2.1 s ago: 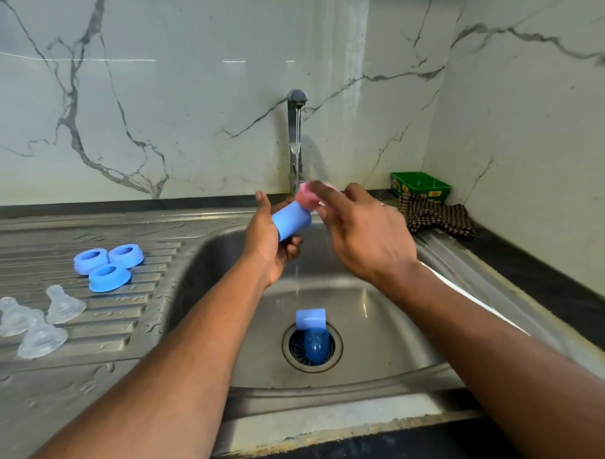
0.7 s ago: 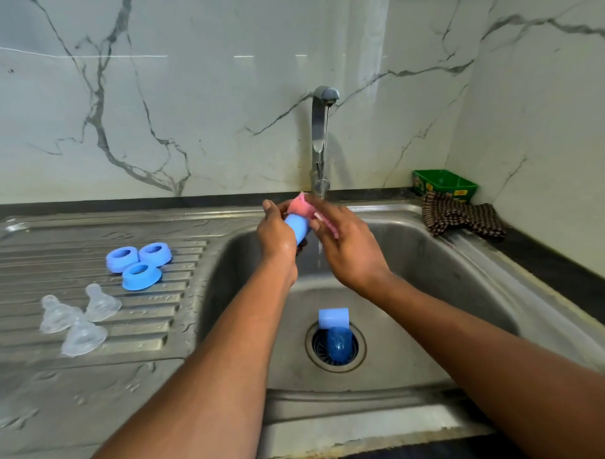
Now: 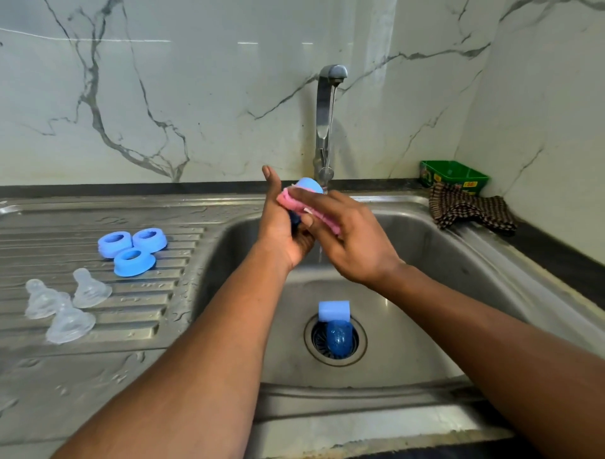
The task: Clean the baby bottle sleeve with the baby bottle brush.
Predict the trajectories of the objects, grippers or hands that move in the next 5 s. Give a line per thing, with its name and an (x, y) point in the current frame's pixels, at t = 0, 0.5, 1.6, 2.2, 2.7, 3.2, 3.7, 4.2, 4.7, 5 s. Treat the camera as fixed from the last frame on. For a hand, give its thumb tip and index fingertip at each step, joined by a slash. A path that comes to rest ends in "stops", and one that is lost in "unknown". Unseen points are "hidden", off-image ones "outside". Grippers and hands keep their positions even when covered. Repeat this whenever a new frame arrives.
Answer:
bottle brush with pink sponge head and white handle: (297, 201) (313, 191) (337, 164) (348, 184) (349, 194) (365, 185) (349, 201) (340, 220) (333, 233) (317, 236)
light blue bottle sleeve: (305, 192) (301, 200) (320, 184) (330, 187) (315, 180) (322, 195) (324, 181) (338, 190) (336, 194) (314, 192)
left hand: (269, 164)/(315, 192) (301, 172)/(316, 183) (298, 163)/(326, 187) (314, 172)/(330, 192) (302, 173)/(312, 184) (310, 175)/(323, 191) (313, 170)/(327, 179) (337, 186)/(333, 186) (347, 194)/(331, 177) (327, 186)/(313, 175)
right hand: (309, 218)/(292, 188) (318, 207)/(308, 177) (338, 174)/(337, 150) (347, 179)/(336, 176) (346, 191)/(342, 195) (363, 209)/(372, 159) (349, 222)/(356, 173) (345, 242)/(337, 196) (343, 251)/(322, 219) (327, 251)/(307, 216)

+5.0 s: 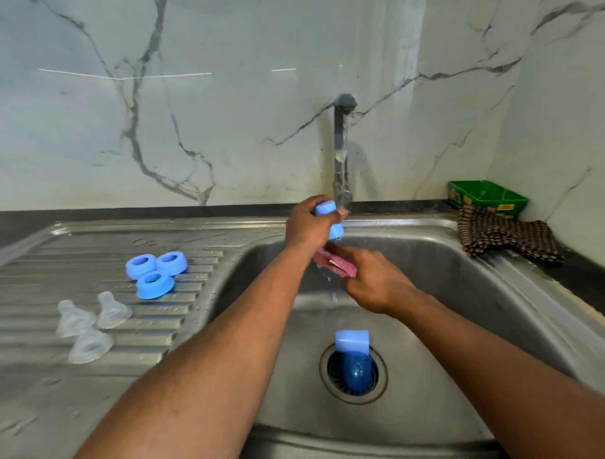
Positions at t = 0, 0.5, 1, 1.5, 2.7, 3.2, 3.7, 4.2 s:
bottle brush with pink sponge head and white handle: (333, 262) (290, 280) (306, 270) (364, 258) (355, 222) (377, 241) (375, 242) (372, 244)
light blue bottle sleeve: (330, 219) (222, 199) (211, 213) (202, 225) stops
light blue bottle sleeve: (352, 341) (352, 341) (352, 341) (352, 341) (344, 235) (336, 223) (338, 229) (341, 228)
left hand: (344, 211)/(331, 199) (231, 197)/(216, 181) (211, 227)/(190, 197) (359, 329)/(341, 310) (337, 226)/(351, 231) (322, 221)/(352, 231) (342, 213)/(331, 226) (360, 220)/(339, 216)
right hand: (343, 279)/(323, 241) (299, 293)/(296, 267) (314, 286)/(311, 261) (365, 267)/(373, 251) (363, 246)/(358, 205) (382, 256)/(381, 225) (381, 256)/(379, 227) (376, 259)/(373, 232)

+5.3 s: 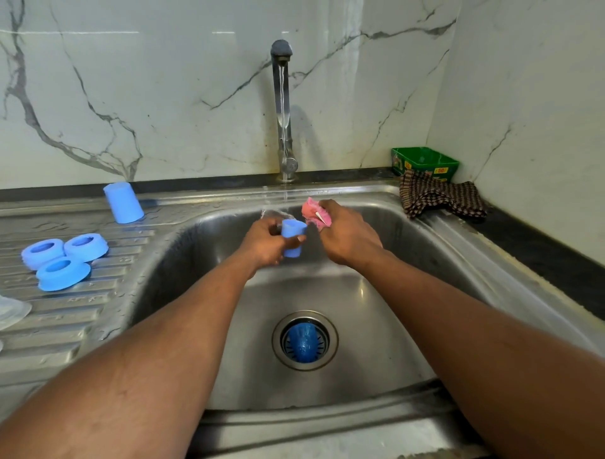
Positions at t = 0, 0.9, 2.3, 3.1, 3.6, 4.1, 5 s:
bottle brush with pink sponge head and white handle: (316, 213) (314, 206) (267, 191) (286, 191) (259, 192) (263, 186) (248, 194)
light blue bottle sleeve: (292, 237) (289, 231) (254, 213) (272, 209) (258, 186) (254, 204) (258, 183)
left hand: (302, 234)/(292, 224) (289, 241)/(286, 230) (280, 222)/(259, 204) (289, 215)/(264, 201) (266, 198)/(247, 195) (248, 187)/(272, 204) (246, 186)/(265, 199)
right hand: (319, 225)/(318, 203) (322, 223)/(316, 196) (276, 205)/(263, 168) (301, 203)/(289, 172) (277, 208)/(260, 175) (278, 207)/(260, 169) (254, 215)/(226, 181)

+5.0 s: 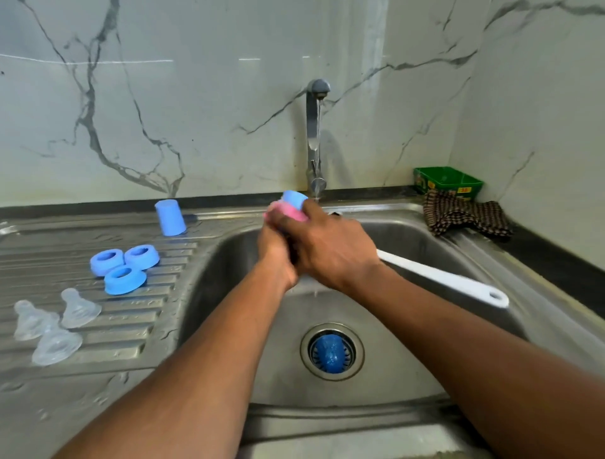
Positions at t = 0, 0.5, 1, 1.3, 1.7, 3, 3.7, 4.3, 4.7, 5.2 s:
bottle brush with pink sponge head and white handle: (286, 212) (311, 188) (334, 217) (328, 200) (316, 203) (315, 211) (315, 210) (329, 194) (335, 208) (326, 192)
light blue bottle sleeve: (293, 202) (289, 205) (306, 199) (300, 220) (306, 227) (293, 220) (288, 219) (305, 204) (311, 196) (300, 203)
left hand: (281, 204)/(298, 216) (279, 204)/(300, 219) (286, 200)/(304, 204) (296, 213)/(307, 213) (319, 234)/(302, 214) (302, 211)/(283, 199) (299, 212)/(286, 201) (296, 201)/(299, 197) (313, 207)/(303, 197) (289, 206)/(297, 203)
right hand: (291, 231)/(267, 200) (312, 210)/(291, 179) (332, 207)/(318, 208) (338, 197)/(326, 196) (318, 207)/(309, 192) (315, 215)/(311, 200) (319, 215)/(309, 201) (322, 201)/(317, 190) (335, 201)/(324, 195) (321, 193)/(317, 179)

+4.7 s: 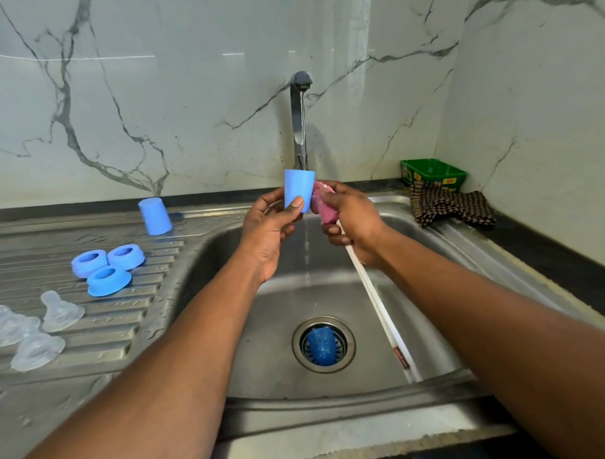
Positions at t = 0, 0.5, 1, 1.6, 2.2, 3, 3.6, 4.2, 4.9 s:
bottle brush with pink sponge head and white handle: (323, 202) (313, 185) (308, 211) (312, 212) (313, 226) (315, 222) (305, 207) (312, 214) (288, 214)
light blue bottle sleeve: (299, 190) (288, 198) (283, 216) (290, 208) (295, 223) (298, 220) (283, 200) (295, 205) (262, 205)
left hand: (300, 202)/(291, 191) (277, 201)/(285, 198) (274, 204)/(282, 211) (288, 199)/(281, 196) (303, 207)/(296, 218) (296, 209)/(293, 207) (277, 192)/(278, 192) (287, 196)/(280, 192) (258, 195)/(250, 195)
right hand: (323, 194)/(312, 189) (309, 187)/(304, 173) (296, 219)/(303, 214) (306, 220)/(317, 233) (319, 234)/(315, 228) (316, 224)/(316, 225) (313, 215)/(312, 210) (321, 218)/(323, 225) (305, 221)/(332, 243)

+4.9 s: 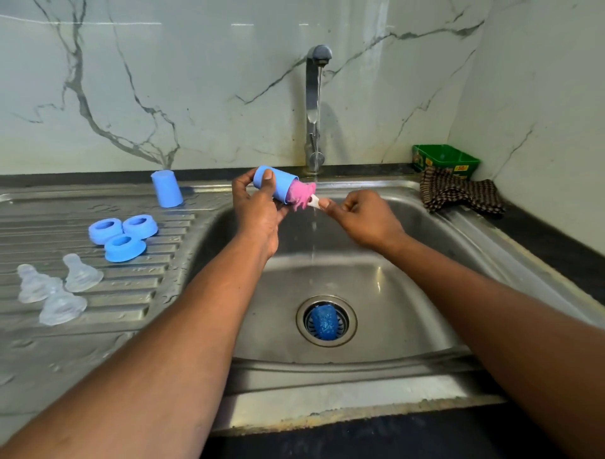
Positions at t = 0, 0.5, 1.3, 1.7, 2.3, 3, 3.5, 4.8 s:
bottle brush with pink sponge head and white handle: (301, 193) (295, 181) (316, 202) (299, 162) (308, 168) (319, 253) (321, 260) (312, 269)
light blue bottle sleeve: (275, 183) (282, 166) (298, 198) (280, 195) (282, 193) (316, 197) (331, 191) (318, 199)
left hand: (271, 172)/(263, 172) (278, 160)/(276, 161) (299, 186)/(291, 189) (297, 201)/(280, 189) (298, 190)/(281, 180) (316, 184)/(307, 189) (323, 173)/(331, 185) (311, 180)/(324, 205)
right hand: (317, 201)/(342, 223) (313, 200)/(309, 211) (333, 204)/(339, 209) (338, 179)/(335, 190) (342, 184)/(346, 200) (361, 243)/(359, 233) (353, 251)/(354, 244) (346, 258)/(350, 263)

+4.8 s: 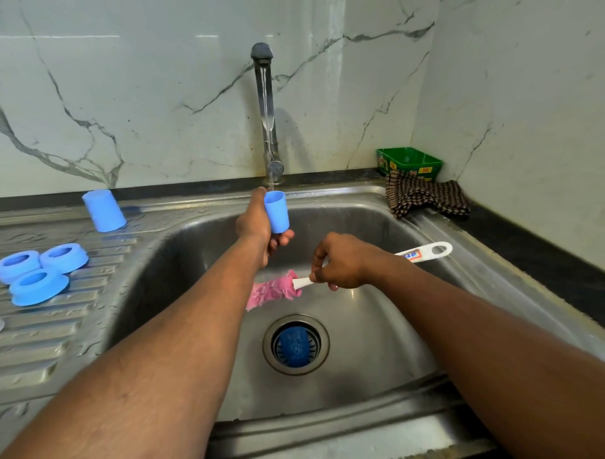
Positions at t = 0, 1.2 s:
light blue bottle sleeve: (277, 211) (277, 230)
left hand: (267, 191)/(285, 217) (271, 209)/(282, 235)

